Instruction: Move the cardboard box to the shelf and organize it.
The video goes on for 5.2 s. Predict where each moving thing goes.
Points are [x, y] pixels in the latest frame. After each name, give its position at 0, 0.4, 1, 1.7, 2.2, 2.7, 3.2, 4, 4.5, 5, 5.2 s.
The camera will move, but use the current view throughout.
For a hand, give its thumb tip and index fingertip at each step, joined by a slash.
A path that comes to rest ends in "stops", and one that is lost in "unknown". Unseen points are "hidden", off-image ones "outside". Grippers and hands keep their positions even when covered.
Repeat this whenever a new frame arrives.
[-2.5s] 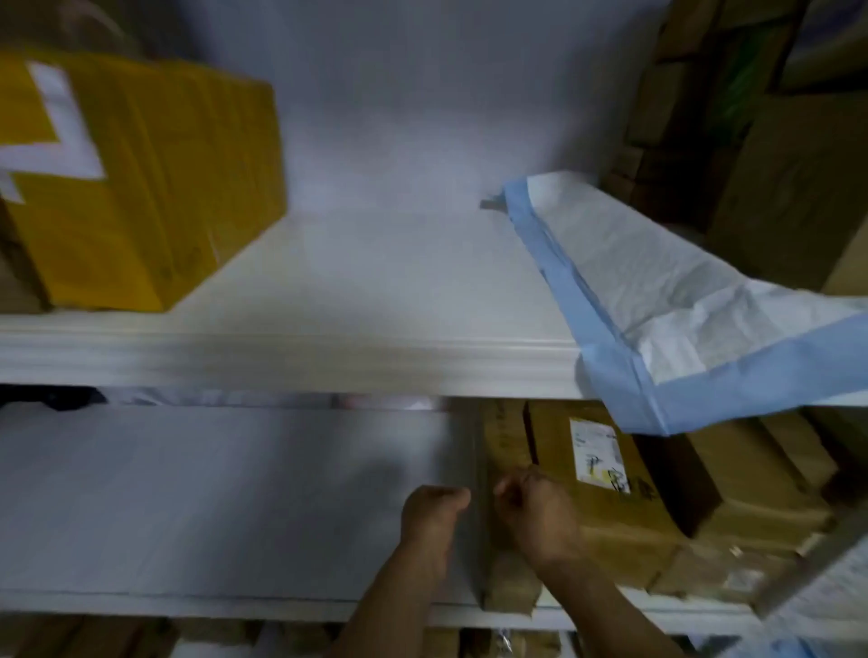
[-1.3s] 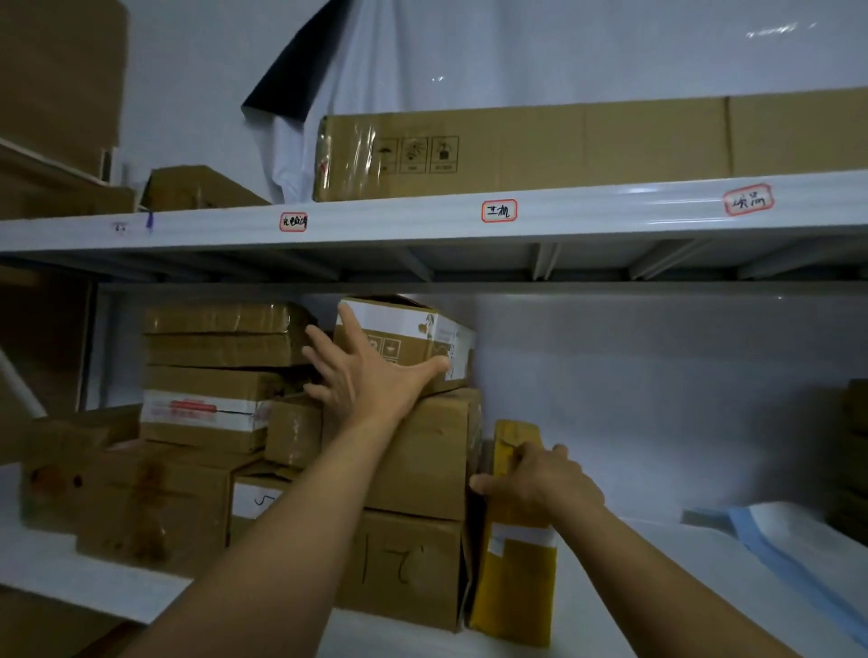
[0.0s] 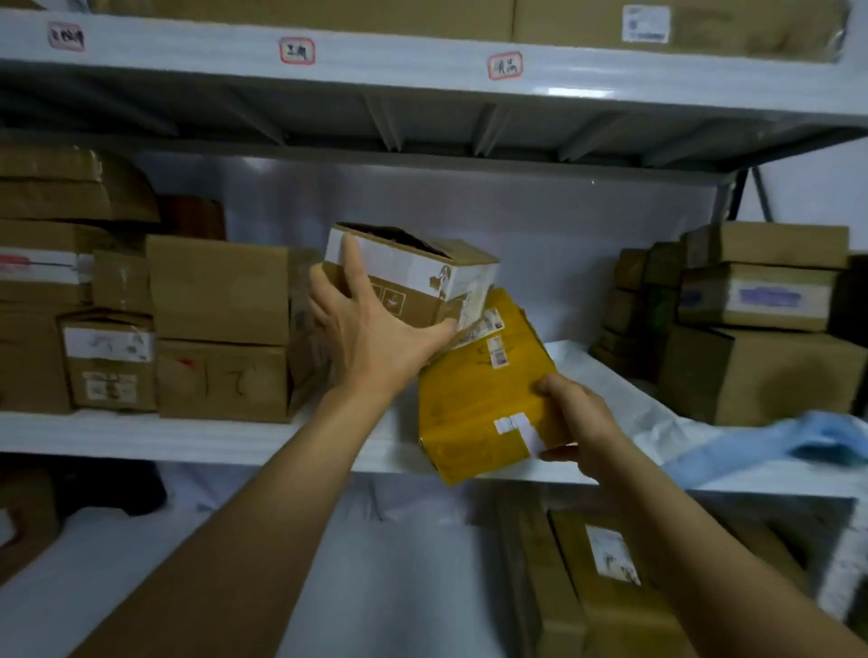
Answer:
yellow taped box: [488, 393] [549, 460] outside outside [634, 613] [630, 566] [633, 565] [637, 562] [656, 558] stops
long cardboard box with white tape: [411, 282] [489, 379] [486, 618] outside [544, 557] [593, 505] [603, 504] [598, 512] [603, 529] [580, 541] [584, 541]
left hand: [458, 317]/[348, 234] [492, 425]/[356, 354] outside/[335, 487] outside/[307, 604] [546, 611]/[452, 528] [581, 552]/[503, 506] [599, 533]/[509, 509] [610, 553]/[532, 519] [529, 543]/[528, 553] [540, 536]/[547, 543] [542, 537]/[550, 548]
right hand: [535, 382]/[540, 384] [623, 500]/[609, 493] outside outside outside [685, 581]/[680, 592] [684, 588]/[678, 607] [696, 580]/[707, 610] [611, 558]/[602, 524] [606, 583]/[596, 554] [609, 593]/[600, 552]

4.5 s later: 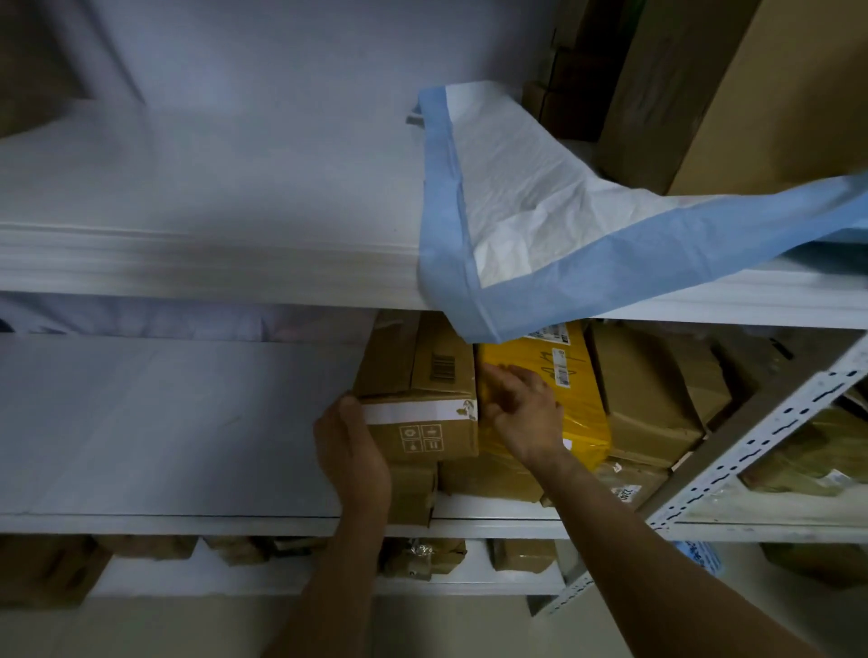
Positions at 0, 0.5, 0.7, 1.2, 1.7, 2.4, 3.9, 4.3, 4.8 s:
long cardboard box with white tape: [418, 387] [426, 393] [431, 394] [435, 393] [430, 389] [424, 384] stops
left hand: [343, 392]/[363, 399] [385, 376]/[400, 383] [389, 378]/[404, 389] [391, 368]/[412, 396] [359, 387]/[378, 402] outside unknown
right hand: [485, 400]/[486, 359] [476, 426]/[475, 392] [475, 438]/[479, 391] [481, 447]/[484, 382] [523, 431]/[503, 395] outside outside outside unknown

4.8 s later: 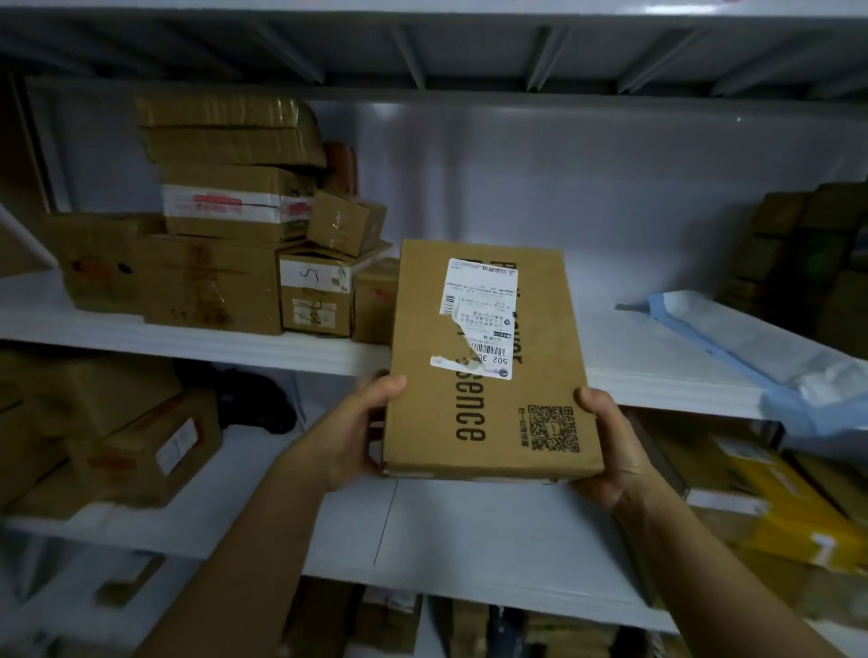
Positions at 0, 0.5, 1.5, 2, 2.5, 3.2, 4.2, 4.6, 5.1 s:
cardboard box with QR code and torn label: [488, 364] [464, 508] [588, 513] [593, 509] [595, 503] hidden [589, 548] stops
cardboard box marked 21: [376, 301] [376, 301] [376, 301] [376, 301] [376, 301] [376, 301] [448, 323] [461, 330] [465, 333]
small narrow clear-taped cardboard box: [345, 222] [345, 222] [345, 222] [345, 222] [345, 222] [345, 222] [345, 222] [345, 222] [397, 235]
left hand: [415, 380]/[415, 379] [405, 537]/[411, 521] [561, 505]/[544, 521] [568, 518]/[559, 528] [523, 506]/[527, 508] [378, 356]/[386, 354] [392, 271]/[393, 301] [388, 248]/[389, 300] [418, 226]/[352, 231]
right hand: [587, 411]/[529, 389] [533, 548]/[498, 533] [621, 536]/[615, 545] [630, 534]/[619, 558] [624, 525]/[611, 551] [497, 338]/[483, 345] [513, 265]/[496, 297] [503, 279]/[498, 306] [509, 279]/[499, 308]

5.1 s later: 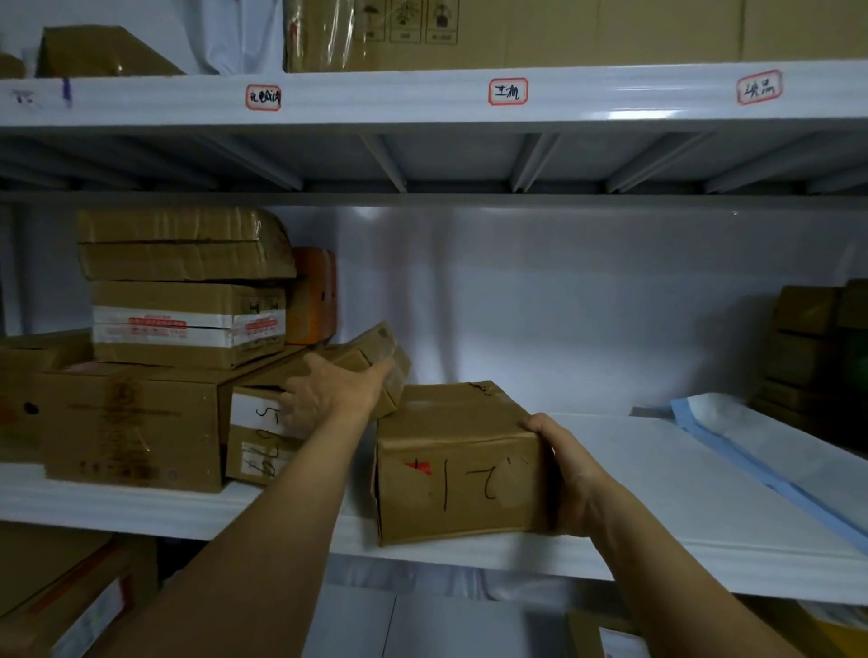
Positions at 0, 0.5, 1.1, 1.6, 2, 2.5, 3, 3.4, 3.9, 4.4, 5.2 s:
cardboard box marked 21: [461, 464] [461, 489] [482, 622] outside outside outside outside outside outside outside outside
small narrow clear-taped cardboard box: [369, 366] [300, 421] outside outside outside outside [551, 657] [566, 652] [566, 618] [729, 643] [735, 644]
left hand: [394, 356]/[315, 362] [349, 384]/[285, 386] [293, 600]/[259, 540] outside outside outside outside outside [561, 625]/[506, 627] [707, 600]/[649, 628] [628, 643]/outside
right hand: [513, 424]/[503, 457] [522, 467]/[514, 501] outside outside outside outside outside outside outside [746, 619]/[734, 636] [774, 632]/[764, 638]

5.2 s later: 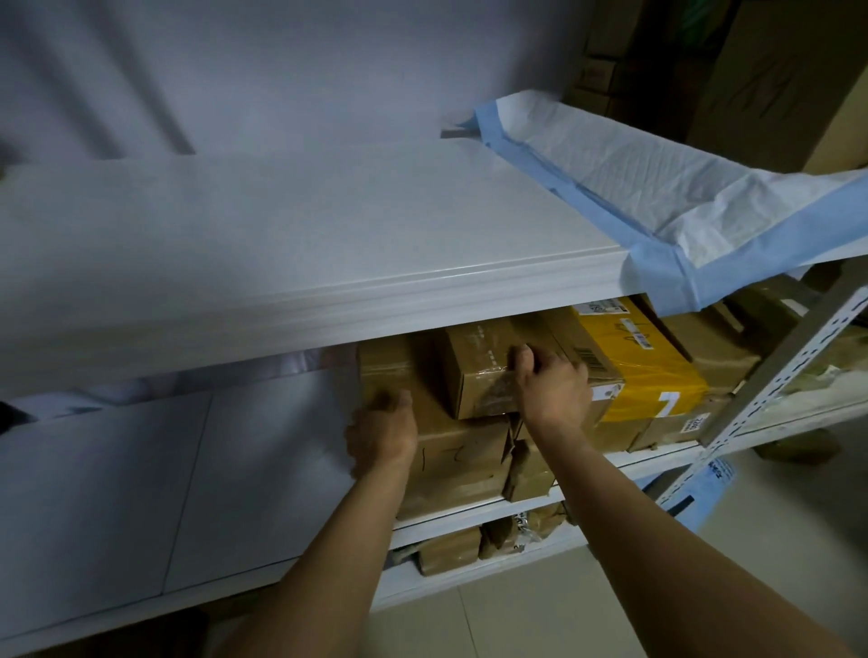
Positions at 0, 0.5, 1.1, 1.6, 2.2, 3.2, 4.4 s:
left hand: [400, 388]/[365, 415] [411, 393]/[376, 419] [162, 375]/[158, 414] outside unknown
right hand: [529, 344]/[524, 348] [532, 339]/[534, 341] [285, 317]/[292, 380] outside unknown

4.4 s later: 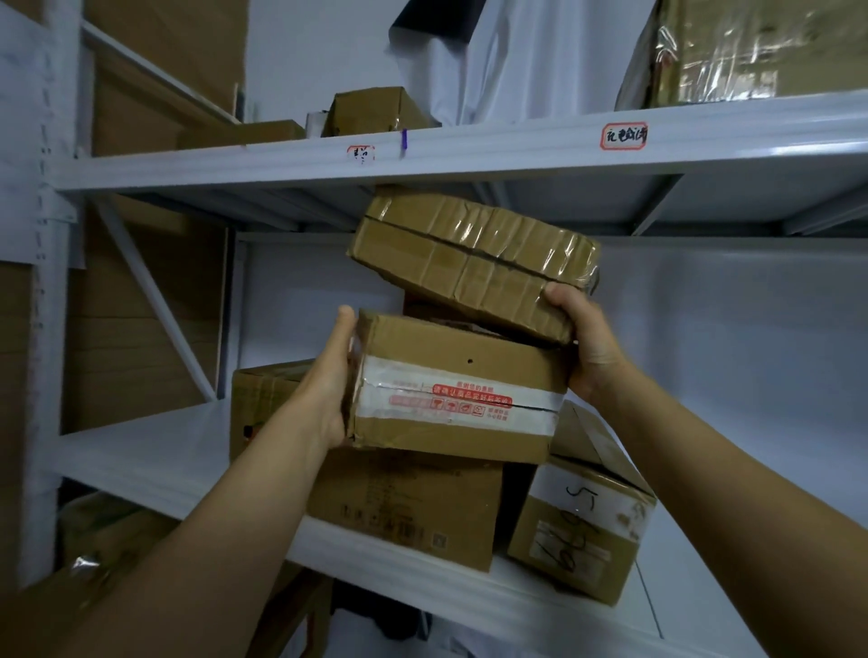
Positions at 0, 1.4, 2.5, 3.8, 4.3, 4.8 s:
flat crumpled cardboard box: [472, 265] [561, 642] outside outside outside outside
cardboard box with red-printed white tape: [458, 391] outside outside outside outside outside
left hand: [356, 304]/[403, 353] outside outside outside outside outside
right hand: [539, 288]/[534, 287] outside outside outside outside outside

